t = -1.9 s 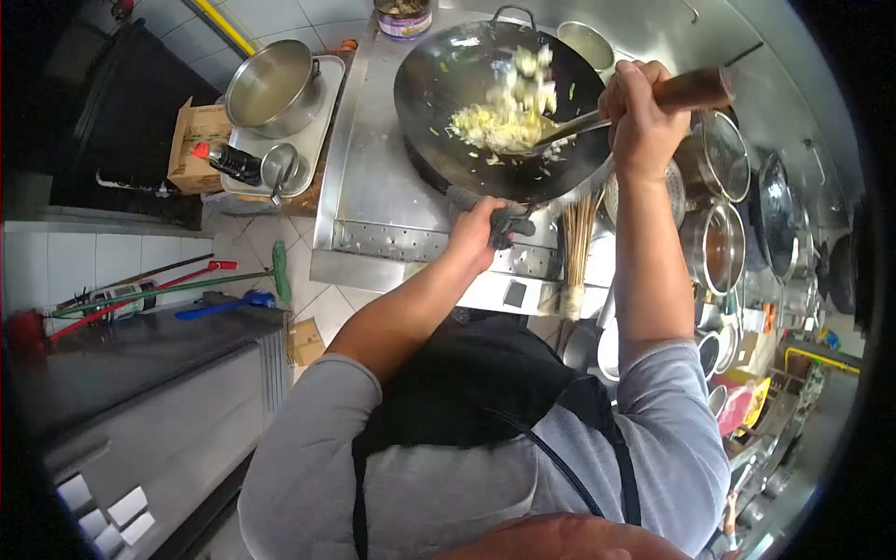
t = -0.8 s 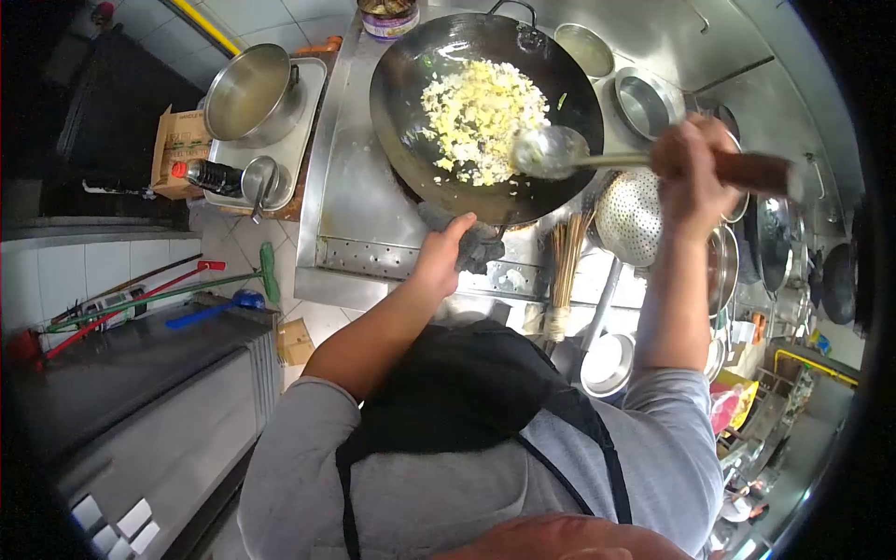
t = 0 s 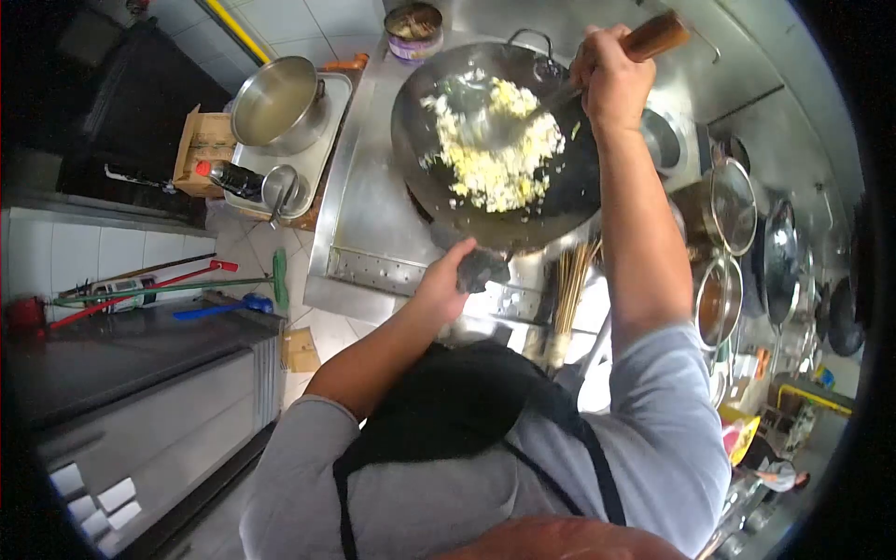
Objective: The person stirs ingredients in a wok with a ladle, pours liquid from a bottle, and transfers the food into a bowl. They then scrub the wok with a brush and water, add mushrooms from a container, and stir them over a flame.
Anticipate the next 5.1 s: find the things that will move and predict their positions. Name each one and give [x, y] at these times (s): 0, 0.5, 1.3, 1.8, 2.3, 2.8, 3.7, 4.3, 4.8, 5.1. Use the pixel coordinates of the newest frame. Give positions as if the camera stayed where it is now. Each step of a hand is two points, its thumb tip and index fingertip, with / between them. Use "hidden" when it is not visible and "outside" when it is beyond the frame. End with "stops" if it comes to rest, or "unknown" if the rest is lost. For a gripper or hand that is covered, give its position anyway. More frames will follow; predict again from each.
black wok: [500, 146] [505, 145] [486, 203] [493, 192] [498, 162] [490, 147] [501, 144] [506, 145] [502, 149] [490, 205]
metal ladle with wooden handle: [563, 95] [604, 134] [596, 183] [594, 268] [575, 201] [546, 124] [597, 92] [628, 140] [570, 132] [621, 286]
dark gray cloth: [482, 267] [489, 274] [464, 352] [482, 326] [485, 275] [486, 268] [478, 271] [486, 276] [487, 271] [470, 349]
left hand: [468, 239]/[483, 243] [485, 239]/[502, 254] [467, 327]/[475, 317] [478, 302]/[495, 304] [484, 254]/[493, 261] [486, 241]/[499, 247] [472, 237]/[499, 258] [488, 241]/[500, 256] [491, 238]/[501, 246] [469, 302]/[488, 309]
right hand: [590, 32]/[596, 52] [642, 69]/[649, 95] [633, 153]/[635, 156] [695, 259]/[673, 286] [627, 123]/[631, 160] [581, 66]/[587, 93] [642, 34]/[647, 58] [658, 88]/[666, 118] [615, 71]/[623, 99] [712, 174]/[704, 194]

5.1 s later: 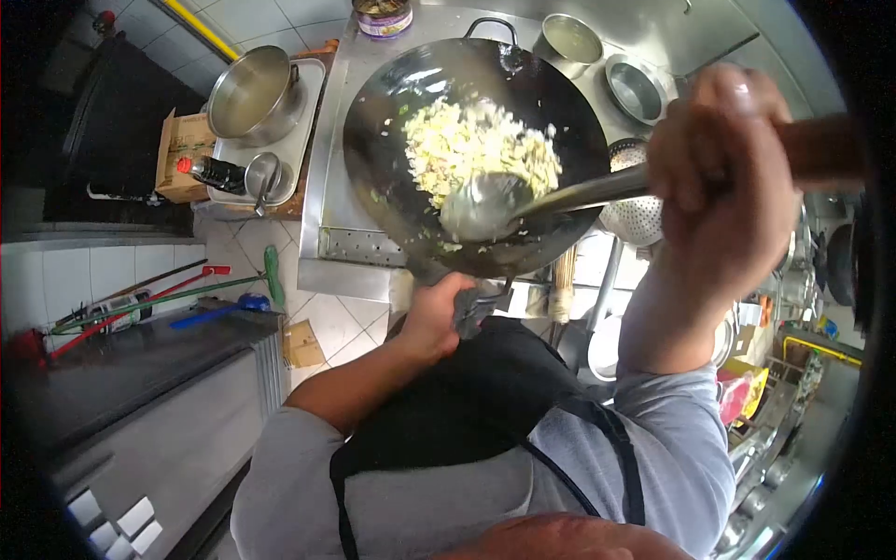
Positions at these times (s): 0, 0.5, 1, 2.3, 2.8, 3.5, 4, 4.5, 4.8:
black wok: [476, 157] [480, 140] [465, 145] [462, 98] [483, 87] [484, 87] [481, 114] [468, 170] [468, 164]
metal ladle with wooden handle: [623, 183] [557, 143] [548, 104] [518, 58] [595, 60] [588, 114] [586, 114] [605, 167] [572, 106]
dark gray cloth: [472, 307] [486, 254] [483, 274] [475, 228] [477, 230] [479, 230] [482, 237] [456, 317] [476, 299]
left hand: [466, 257]/[485, 263] [475, 235]/[493, 242] [471, 243]/[488, 246] [471, 199]/[480, 206] [473, 202]/[482, 209] [472, 201]/[486, 212] [474, 221]/[485, 224] [456, 279]/[466, 268] [472, 257]/[486, 259]
right hand: [688, 58]/[686, 82] [601, 77]/[602, 107] [588, 68]/[593, 88] outside/[549, 20] [621, 13]/[630, 37] [613, 54]/[629, 84] [645, 46]/[650, 80] [652, 121]/[652, 157] [617, 65]/[617, 90]

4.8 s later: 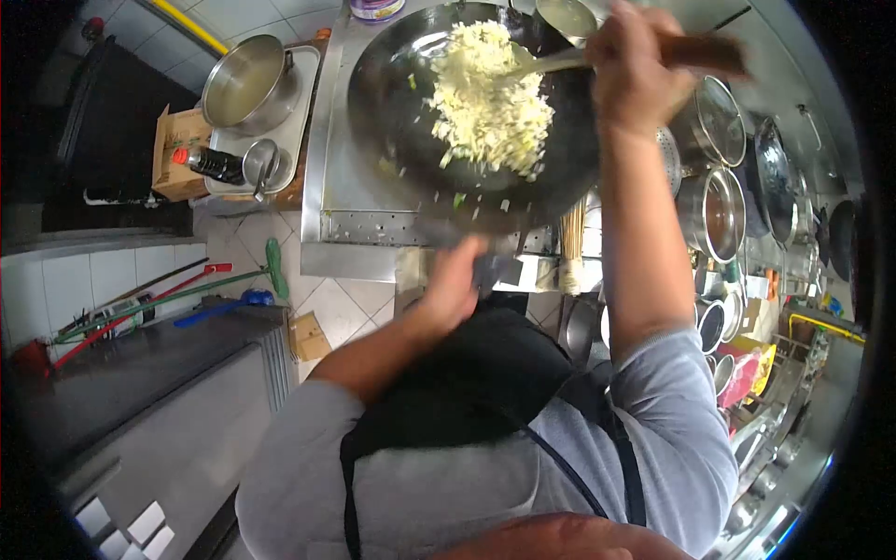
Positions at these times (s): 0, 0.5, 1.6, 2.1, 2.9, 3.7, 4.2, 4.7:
black wok: [476, 118] [481, 114] [484, 53] [484, 53] [486, 98] [472, 94] [479, 74] [489, 65]
metal ladle with wooden handle: [577, 59] [605, 141] [537, 28] [597, 37] [598, 104] [550, 101] [542, 181] [545, 127]
dark gray cloth: [487, 269] [488, 264] [401, 280] [455, 229] [500, 256] [501, 223] [498, 208] [497, 195]
left hand: [481, 225]/[495, 227] [481, 225]/[489, 225] [408, 294]/[407, 287] [434, 203]/[452, 216] [484, 236]/[497, 224] [488, 199]/[502, 206] [486, 174]/[500, 183] [469, 167]/[492, 171]
right hand: [617, 18]/[619, 42] [669, 110]/[672, 149] outside/[566, 0] outside/[626, 19] [633, 11]/[642, 40] [584, 53]/[588, 71] [574, 225]/[561, 206] [602, 215]/[588, 166]

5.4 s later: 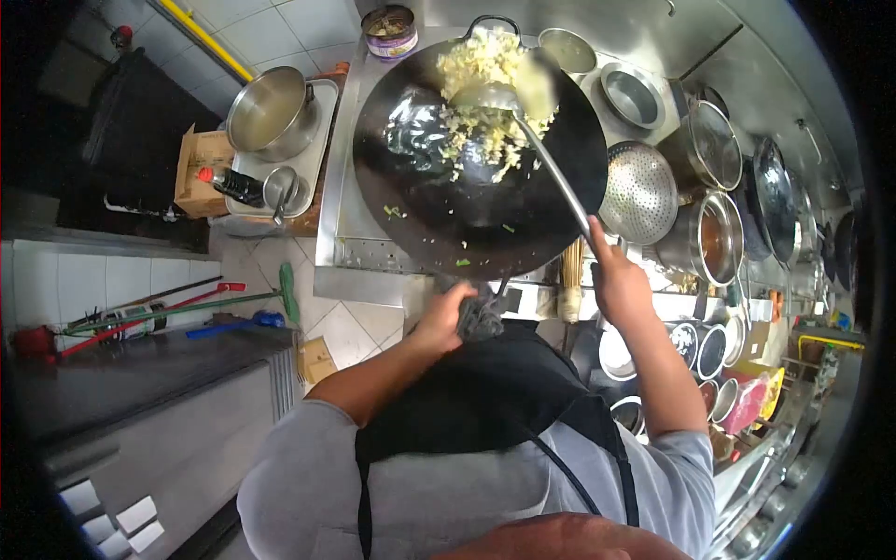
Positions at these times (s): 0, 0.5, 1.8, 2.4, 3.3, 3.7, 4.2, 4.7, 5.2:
black wok: [480, 157] [482, 138] [491, 113] [472, 165] [479, 123] [487, 112] [487, 113] [465, 134] [466, 132]
metal ladle with wooden handle: [554, 171] [553, 184] [551, 160] [554, 181] [564, 165] [539, 156] [545, 149] [536, 202] [545, 217]
dark gray cloth: [480, 315] [486, 274] [512, 234] [475, 310] [481, 233] [485, 234] [491, 228] [486, 244] [482, 242]
left hand: [474, 277]/[484, 282] [474, 236]/[493, 241] [501, 201]/[512, 208] [473, 288]/[484, 279] [469, 202]/[482, 211] [473, 200]/[484, 208] [480, 193]/[492, 203] [469, 224]/[482, 233] [468, 212]/[476, 222]
right hand: [604, 273]/[595, 222] [601, 276]/[594, 228] [588, 228]/[588, 187] [602, 281]/[593, 231] [593, 224]/[580, 197] [563, 206]/[555, 184] [587, 221]/[583, 181] [598, 296]/[584, 244] [599, 309]/[588, 256]

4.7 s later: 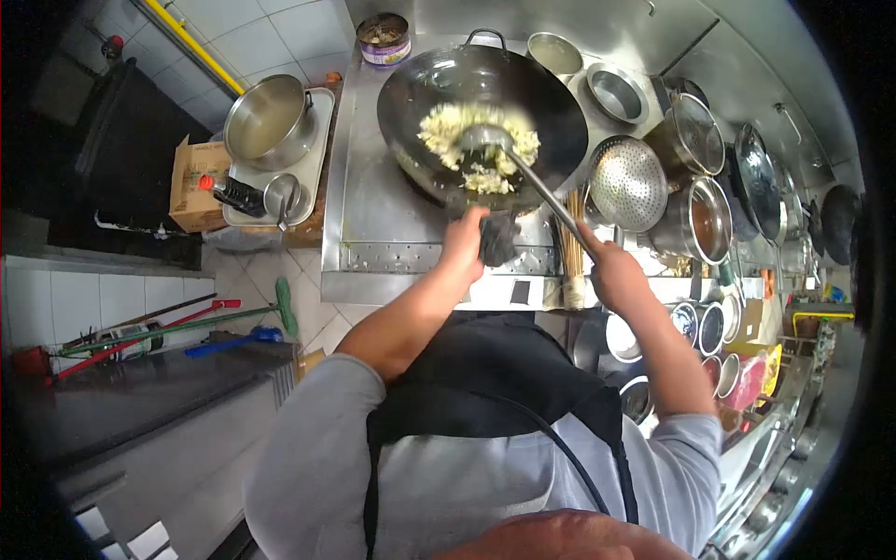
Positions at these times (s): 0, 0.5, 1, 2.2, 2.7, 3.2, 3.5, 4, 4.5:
black wok: [483, 129] [490, 127] [485, 119] [484, 136] [486, 132] [480, 134] [487, 117] [486, 119] [483, 209]
metal ladle with wooden handle: [543, 193] [554, 206] [555, 131] [573, 214] [565, 185] [573, 173] [537, 154] [556, 143] [577, 286]
dark gray cloth: [497, 237] [493, 235] [480, 228] [488, 254] [486, 260] [475, 278] [487, 224] [488, 228] [494, 358]
left hand: [480, 218]/[492, 227] [479, 207]/[487, 216] [475, 194]/[481, 204] [475, 217]/[486, 223] [469, 236]/[481, 245] [461, 242]/[477, 245] [477, 192]/[484, 201] [474, 191]/[483, 199] [481, 327]/[488, 327]
right hand: [608, 276]/[591, 229] [611, 287]/[595, 239] [586, 188]/[570, 170] [647, 308]/[627, 249] [615, 290]/[610, 237] [592, 255]/[597, 213] [572, 180]/[560, 167] [571, 209]/[578, 176] [637, 386]/[628, 343]

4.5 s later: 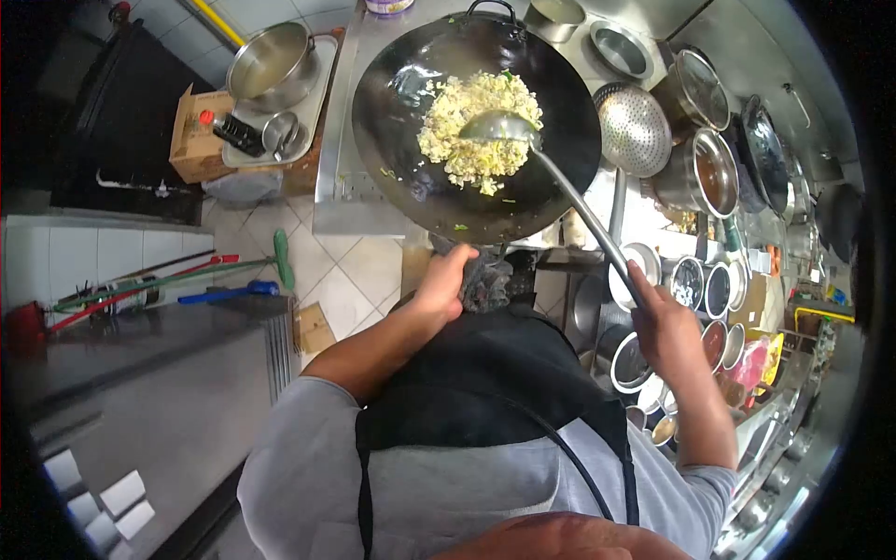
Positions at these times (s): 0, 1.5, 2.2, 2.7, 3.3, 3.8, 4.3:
black wok: [477, 129] [479, 173] stops
metal ladle with wooden handle: [574, 200] [534, 237] [534, 237] [534, 237] [534, 237] [534, 237] hidden
dark gray cloth: [486, 281] [289, 451] [260, 406] [277, 330] [283, 333] [246, 367] [229, 355]
dark sauce bottle with red cap: [235, 132] [236, 125] [219, 126] [413, 164] [561, 304] [214, 143] [228, 125]
left hand: [472, 245]/[480, 249] [288, 436]/[289, 442] [265, 401]/[266, 404] [282, 321]/[277, 324] [290, 326]/[285, 324] [245, 367]/[244, 366] [233, 357]/[232, 353]
right hand: [643, 316]/[632, 261] [225, 147]/[251, 114] [207, 145]/[225, 116] [464, 225]/[449, 135] [537, 311]/[591, 267] [207, 159]/[226, 120] [218, 149]/[229, 123]

